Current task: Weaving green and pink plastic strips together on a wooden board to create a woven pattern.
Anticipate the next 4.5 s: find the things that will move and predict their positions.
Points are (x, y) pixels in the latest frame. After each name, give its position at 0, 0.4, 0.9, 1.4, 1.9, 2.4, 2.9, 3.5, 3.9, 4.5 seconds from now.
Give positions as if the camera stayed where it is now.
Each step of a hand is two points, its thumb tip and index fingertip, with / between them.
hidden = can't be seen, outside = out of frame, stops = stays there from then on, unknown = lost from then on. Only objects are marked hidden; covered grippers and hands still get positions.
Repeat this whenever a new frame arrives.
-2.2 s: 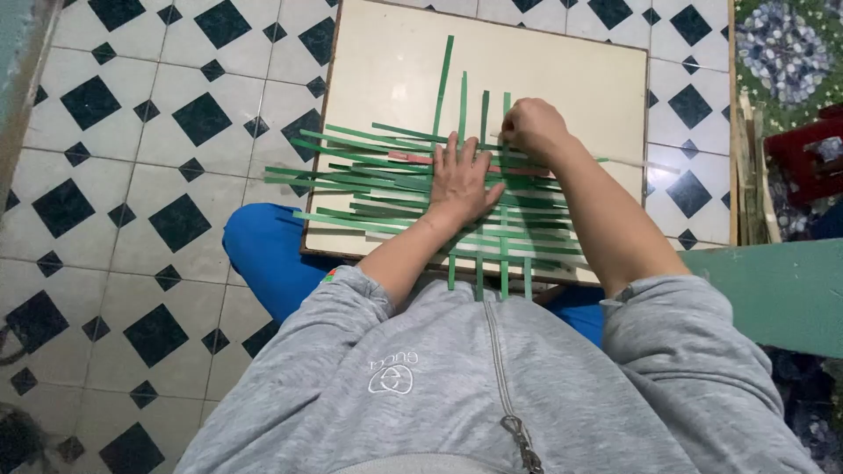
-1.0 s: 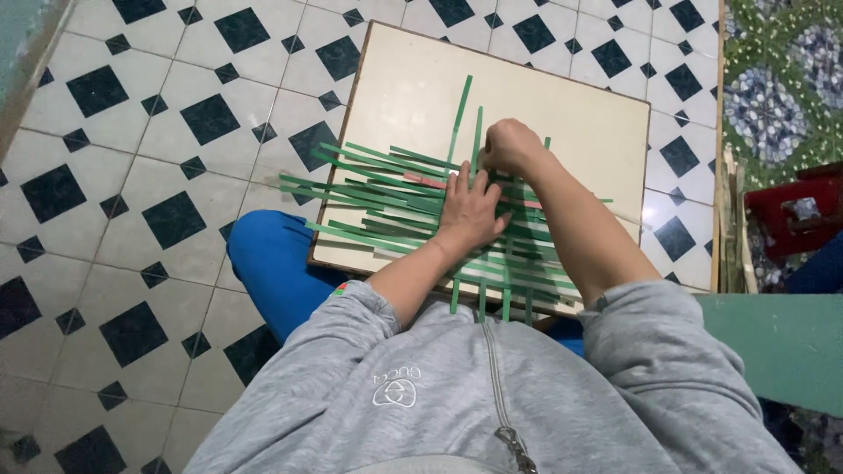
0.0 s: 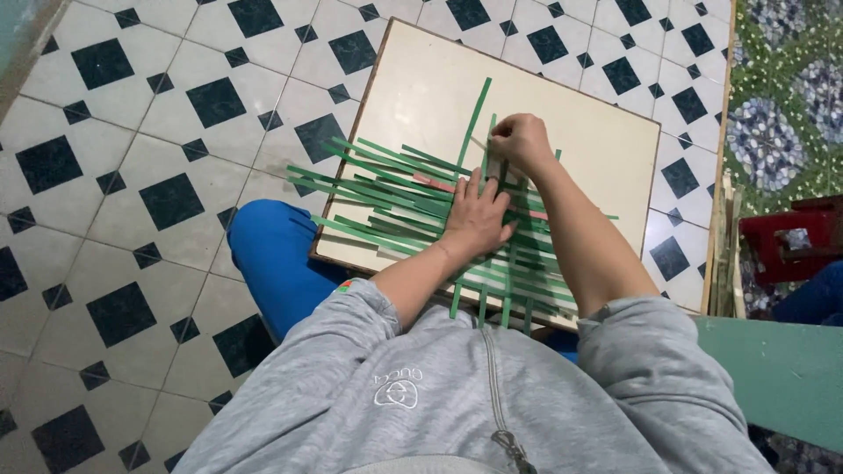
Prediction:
white plastic strip: (553, 180) (543, 179) (529, 177) (502, 171) (504, 166) (503, 168) (510, 170) (506, 184) (505, 185) (511, 189)
left hand: (510, 225)/(502, 199) (512, 226)/(501, 195) (513, 221)/(491, 206) (506, 216)/(490, 183) (516, 221)/(506, 196) (516, 223)/(511, 192) (521, 214)/(511, 159) (512, 207)/(502, 170) (510, 201)/(499, 186) (491, 159)/(486, 143)
right hand: (495, 139)/(492, 135) (473, 157)/(470, 154) (445, 152)/(441, 150) (407, 144)/(404, 124) (570, 183)/(567, 177) (561, 184)/(561, 186) (559, 183)/(557, 174) (553, 192)/(553, 189) (549, 192)/(552, 192) (497, 244)/(501, 224)

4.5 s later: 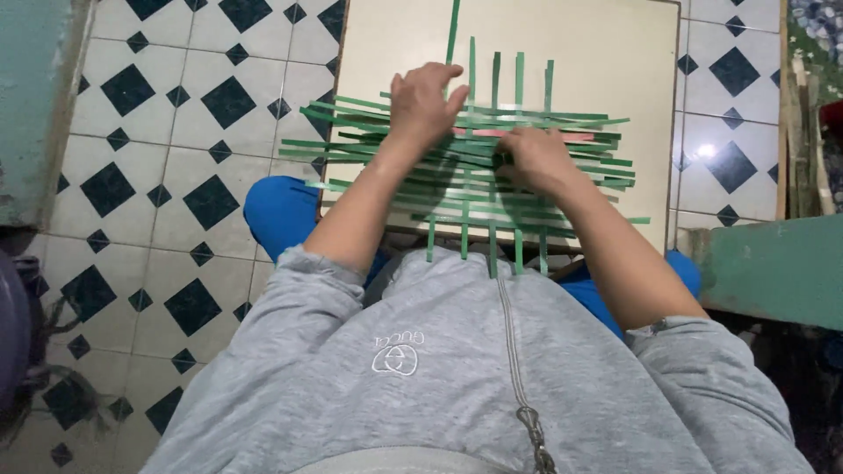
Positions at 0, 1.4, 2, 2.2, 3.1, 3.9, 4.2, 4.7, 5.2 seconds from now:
long dark green plastic strip: hidden (716, 188) (708, 85) (668, 86) (587, 93) (595, 105) (597, 98) (588, 100) (562, 100)
left hand: (467, 85)/(461, 69) (514, 145)/(503, 124) (518, 146)/(501, 108) (517, 146)/(500, 108) (512, 147)/(494, 118) (510, 148)/(501, 121) (510, 146)/(500, 121) (513, 147)/(501, 124) (519, 143)/(488, 129)
right hand: (497, 176)/(498, 155) (615, 175)/(607, 162) (638, 105)/(627, 97) (598, 105)/(590, 99) (490, 98)/(486, 78) (642, 121)/(638, 105) (625, 109)/(624, 100) (602, 109)/(601, 109) (459, 98)/(453, 93)

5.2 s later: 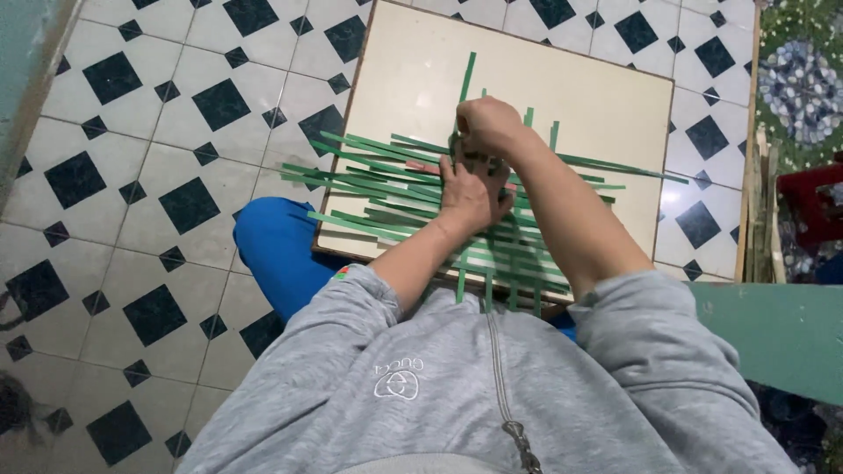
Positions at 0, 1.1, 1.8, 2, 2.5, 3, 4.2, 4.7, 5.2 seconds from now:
long dark green plastic strip: (569, 159) (507, 144) (497, 141) (497, 146) stops
green plastic strip: hidden hidden hidden hidden hidden (491, 214) (709, 165) (660, 152) (627, 168)
left hand: (525, 195)/(495, 175) (502, 193)/(498, 158) (520, 191)/(505, 139) (519, 189)/(503, 138) (523, 190)/(494, 149) (476, 155)/(467, 119) (543, 190)/(530, 157) (536, 196)/(526, 153) (532, 197)/(522, 157)
right hand: (468, 141)/(463, 135) (385, 138)/(389, 114) (545, 155)/(545, 148) (539, 157)/(536, 153) (537, 159)/(535, 156) (698, 168)/(688, 158) (671, 151)/(669, 152) (609, 143)/(612, 153) (583, 162)/(580, 157)

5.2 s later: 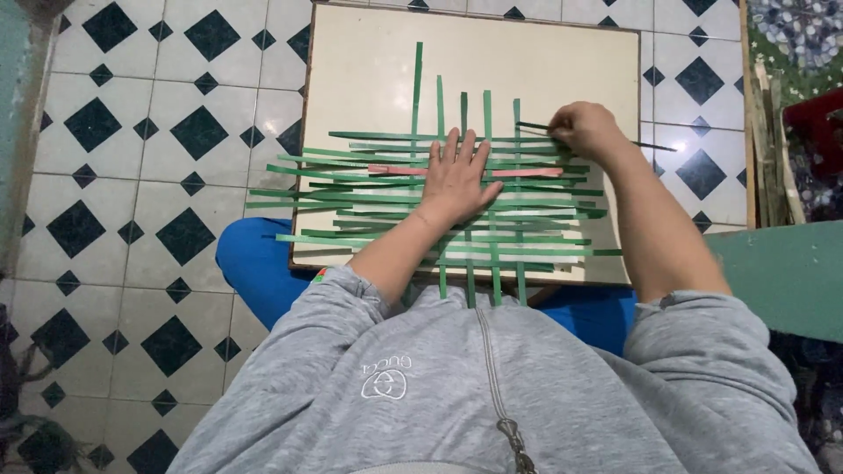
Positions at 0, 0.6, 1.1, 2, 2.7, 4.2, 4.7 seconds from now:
green plastic strip: (598, 137) (600, 127) (571, 124) (549, 125) (530, 122) (508, 116) (511, 116)
right hand: (552, 137)/(549, 132) (551, 124)/(543, 119) (498, 116)/(495, 107) (496, 128)/(484, 101) (495, 112)/(491, 90) (449, 103)/(451, 72) (448, 98)/(452, 70)

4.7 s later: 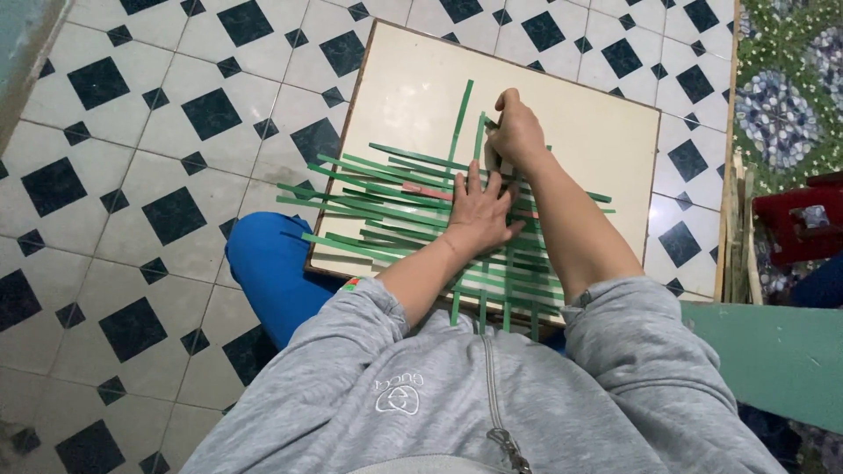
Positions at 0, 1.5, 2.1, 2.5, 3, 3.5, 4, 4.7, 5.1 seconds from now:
green plastic strip: (548, 162) (548, 164) (550, 163) (548, 159) (554, 145) (561, 153) (613, 138) (592, 184) (631, 171)
right hand: (491, 134)/(500, 110) (496, 134)/(503, 108) (498, 135)/(504, 109) (491, 137)/(487, 112) (490, 135)/(488, 108) (574, 163)/(571, 161) (627, 148)/(621, 143) (590, 194)/(589, 185) (638, 181)/(639, 175)

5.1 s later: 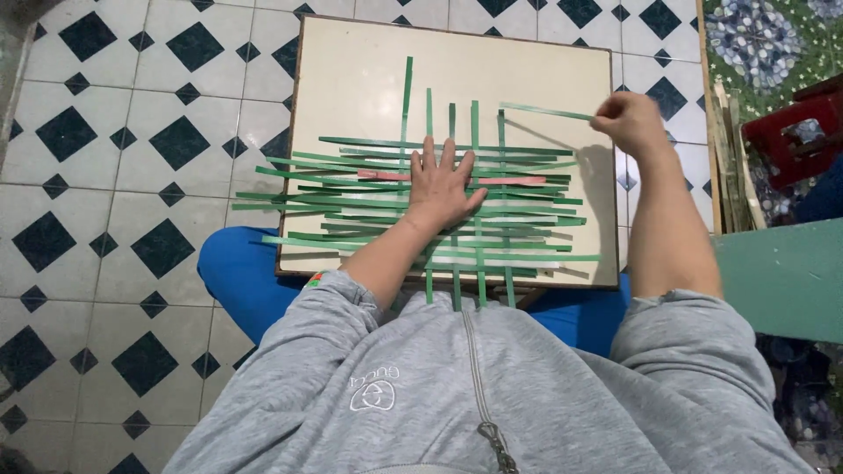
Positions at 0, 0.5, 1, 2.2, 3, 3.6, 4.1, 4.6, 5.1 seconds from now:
green plastic strip: (586, 117) (549, 136) (547, 126) (546, 122) (524, 122) (600, 121) (567, 145) (551, 133) (544, 119)
right hand: (595, 125)/(595, 120) (550, 127)/(546, 119) (493, 133)/(487, 120) (484, 116)/(481, 110) (489, 90)/(481, 83) (531, 101)/(520, 104) (498, 140)/(500, 111) (489, 125)/(483, 103) (483, 122)/(480, 116)

